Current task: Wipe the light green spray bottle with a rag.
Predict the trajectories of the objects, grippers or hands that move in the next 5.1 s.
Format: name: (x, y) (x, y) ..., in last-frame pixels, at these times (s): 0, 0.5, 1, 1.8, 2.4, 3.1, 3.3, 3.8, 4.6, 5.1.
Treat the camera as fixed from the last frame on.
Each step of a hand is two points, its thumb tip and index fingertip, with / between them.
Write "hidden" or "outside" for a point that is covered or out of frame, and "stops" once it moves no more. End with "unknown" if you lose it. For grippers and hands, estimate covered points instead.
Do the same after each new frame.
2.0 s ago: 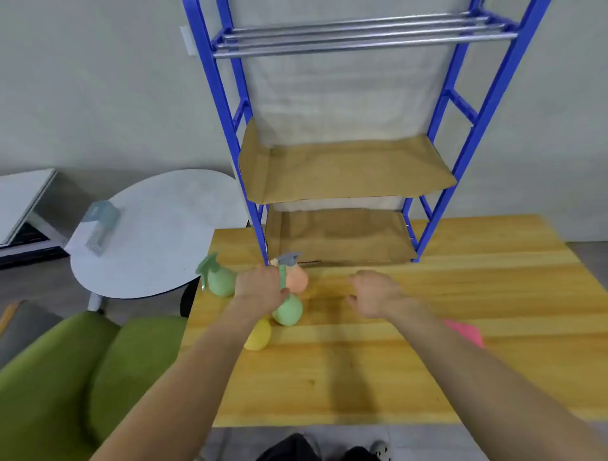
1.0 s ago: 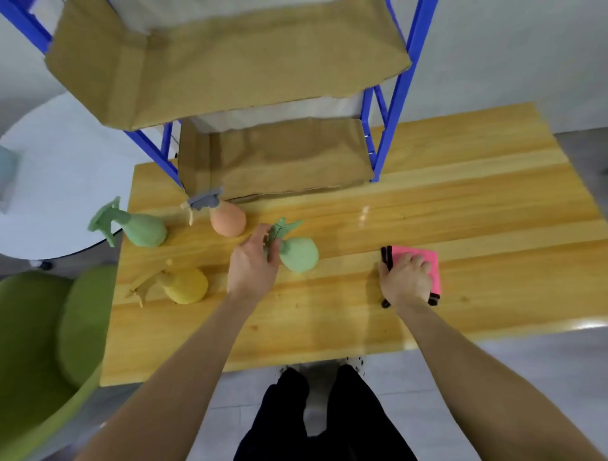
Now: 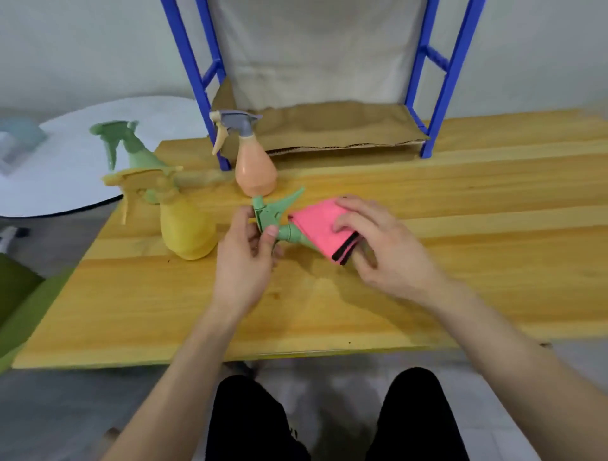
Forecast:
light green spray bottle: (293, 235) (294, 277) (287, 251) (304, 257) (303, 257) (314, 261) (313, 255) (307, 252) (315, 263) (286, 257)
pink rag with black trim: (326, 227) (311, 298) (327, 286) (330, 268) (332, 275) (353, 265) (350, 261) (332, 266) (342, 274) (325, 292)
left hand: (270, 225)/(267, 216) (273, 258)/(268, 248) (277, 242)/(272, 229) (266, 243)/(260, 231) (266, 241)/(260, 232) (264, 243)/(257, 235) (266, 236)/(241, 223) (262, 250)/(261, 230) (276, 267)/(281, 250) (283, 262)/(281, 248)
right hand: (356, 249)/(337, 232) (320, 269)/(321, 238) (323, 257)/(310, 236) (340, 237)/(334, 218) (322, 236)/(310, 227) (360, 225)/(346, 220) (356, 225)/(339, 214) (336, 233)/(319, 213) (342, 236)/(328, 225) (309, 257)/(299, 245)

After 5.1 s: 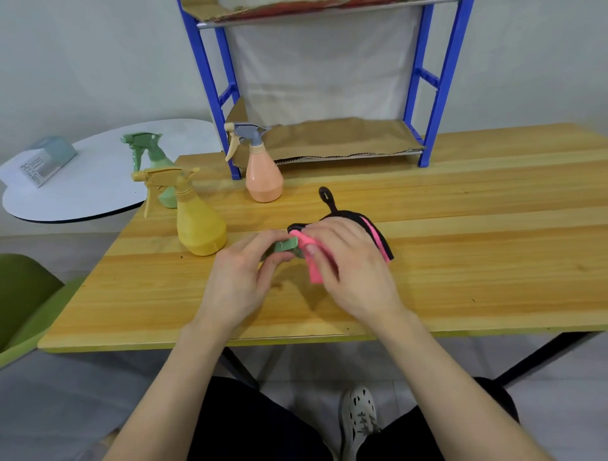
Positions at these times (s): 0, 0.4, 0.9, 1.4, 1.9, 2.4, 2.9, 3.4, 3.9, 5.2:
light green spray bottle: (289, 245) (321, 247) (311, 242) (300, 240) (319, 240) (321, 257) (309, 250) (292, 252) (316, 249) (310, 245)
pink rag with black trim: (318, 249) (347, 238) (329, 239) (332, 241) (347, 237) (338, 235) (339, 253) (317, 238) (342, 230) (364, 240)
left hand: (286, 250)/(284, 238) (279, 248)/(276, 233) (294, 239)/(290, 222) (283, 234)/(282, 221) (248, 280)/(295, 253) (268, 264)/(281, 243) (271, 263)/(277, 247) (270, 259)/(279, 242) (268, 259)/(273, 244) (255, 230)/(241, 223)
right hand: (310, 244)/(301, 235) (355, 217)/(346, 216) (330, 226)/(325, 226) (328, 243)/(322, 228) (328, 255)/(340, 210) (339, 238)/(318, 216) (326, 271)/(330, 225) (315, 248)/(305, 220) (348, 220)/(336, 209) (365, 230)/(355, 216)

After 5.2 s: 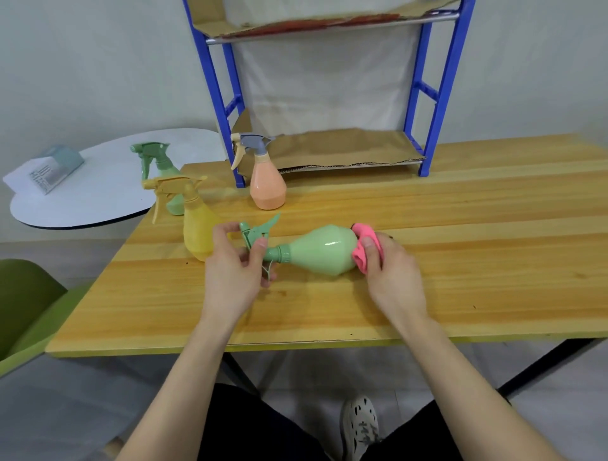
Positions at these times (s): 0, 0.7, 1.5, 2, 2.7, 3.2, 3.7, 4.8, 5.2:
light green spray bottle: (313, 251) (314, 248) (305, 241) (310, 256) (307, 239) (299, 244) stops
pink rag with black trim: (366, 246) (356, 254) (336, 230) (396, 242) (386, 257) (324, 222) (327, 219) (321, 190) (327, 204)
left hand: (260, 236)/(247, 229) (330, 278)/(308, 217) (312, 271)/(307, 206) (300, 236)/(332, 227) (307, 195)/(295, 167) (285, 202)/(289, 190) (287, 205)/(289, 193) (295, 208)/(297, 196) (295, 206)/(293, 195)
right hand: (366, 237)/(357, 224) (361, 250)/(353, 237) (340, 229)/(331, 206) (409, 213)/(397, 214) (406, 223)/(388, 220) (332, 175)/(331, 183) (319, 200)/(318, 210) (319, 184)/(328, 190) (327, 196)/(328, 204)

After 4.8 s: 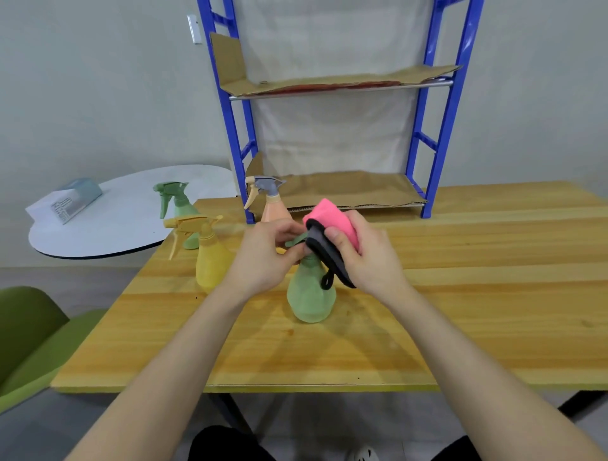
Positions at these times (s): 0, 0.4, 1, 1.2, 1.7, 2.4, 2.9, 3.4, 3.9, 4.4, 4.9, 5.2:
light green spray bottle: (310, 287) (306, 286) (311, 285) (307, 291) (303, 291) (315, 290) (318, 295) (325, 298) (325, 297) (325, 291) (323, 288) (317, 290)
pink rag with black trim: (331, 233) (336, 246) (354, 272) (373, 273) (367, 269) (368, 222) (320, 230) (304, 246) (317, 241) (353, 251) (349, 254) (347, 271)
left hand: (305, 248)/(308, 237) (305, 246)/(303, 236) (308, 245)/(304, 238) (319, 243)/(298, 211) (292, 241)/(308, 214) (284, 252)/(288, 248) (290, 257)/(293, 253) (285, 265)/(292, 269) (292, 261)/(300, 265) (295, 262)/(296, 270) (298, 261)/(296, 272) (299, 262)/(293, 276)
right hand: (329, 228)/(337, 232) (336, 238)/(337, 245) (349, 263)/(349, 268) (365, 261)/(370, 259) (358, 263)/(363, 251) (365, 211)/(365, 201) (327, 215)/(326, 226) (294, 251)/(302, 236) (320, 236)/(315, 228) (363, 245)/(349, 247) (336, 254)/(342, 246) (329, 281)/(336, 272)

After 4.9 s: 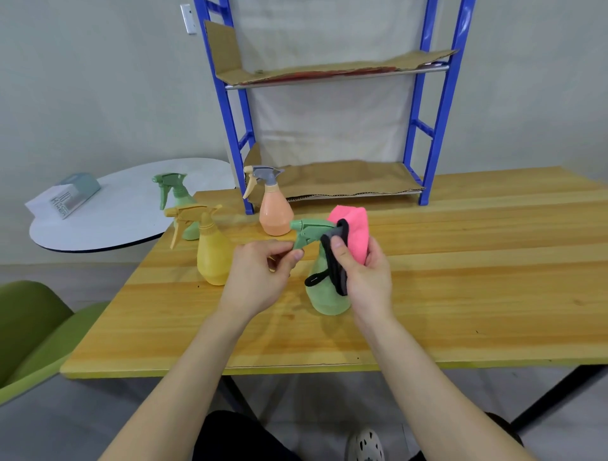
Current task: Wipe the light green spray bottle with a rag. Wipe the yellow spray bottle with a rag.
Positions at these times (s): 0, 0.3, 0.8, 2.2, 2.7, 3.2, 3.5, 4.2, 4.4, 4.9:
light green spray bottle: (322, 274) (317, 275) (323, 272) (419, 206) (413, 204) stops
pink rag with black trim: (348, 240) (346, 257) (344, 265) (409, 276) (328, 252) (291, 265) (336, 242) (335, 264) (324, 257) (325, 258)
yellow spray bottle: (213, 252) (213, 252) (213, 252) (213, 252) (213, 252) (223, 254) (279, 254) (297, 247) (296, 248) (296, 263)
left hand: (298, 247)/(295, 259) (298, 248)/(292, 262) (303, 247)/(299, 265) (418, 186)/(405, 197) (305, 208)/(301, 206) (219, 208)/(207, 208) (263, 217)/(260, 219) (288, 226)/(288, 225) (288, 232)/(285, 228) (269, 245)/(269, 243)
right hand: (334, 240)/(341, 233) (328, 266)/(335, 257) (332, 274)/(350, 253) (404, 290)/(397, 259) (342, 267)/(326, 244) (296, 273)/(288, 257) (342, 242)/(336, 231) (331, 249)/(346, 254) (326, 247)/(330, 234) (324, 245)/(320, 242)

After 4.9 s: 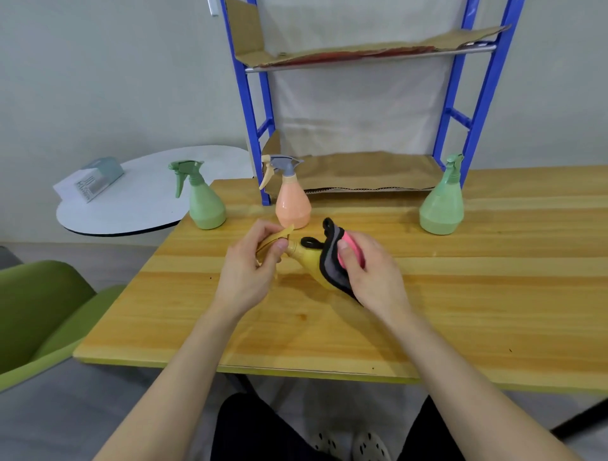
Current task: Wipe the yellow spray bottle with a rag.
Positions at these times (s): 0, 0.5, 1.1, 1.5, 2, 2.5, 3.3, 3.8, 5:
pink rag with black trim: (342, 257) (319, 260) (323, 258) (318, 260) (335, 254) (338, 252) (319, 272) (310, 261) (334, 260)
yellow spray bottle: (312, 260) (281, 240) (287, 240) (284, 249) (306, 243) (305, 243) (288, 254) (284, 242) (297, 264)
left hand: (284, 240)/(284, 238) (289, 244)/(290, 241) (295, 243)/(295, 238) (283, 242)/(282, 236) (274, 243)/(292, 218) (261, 247)/(288, 234) (277, 256)/(274, 253) (283, 245)/(276, 236) (285, 240)/(277, 239)
right hand: (342, 243)/(338, 239) (319, 251)/(315, 248) (320, 249)/(317, 255) (317, 251)/(312, 246) (336, 249)/(334, 231) (335, 251)/(331, 226) (318, 259)/(317, 254) (307, 265)/(307, 258) (331, 261)/(324, 248)

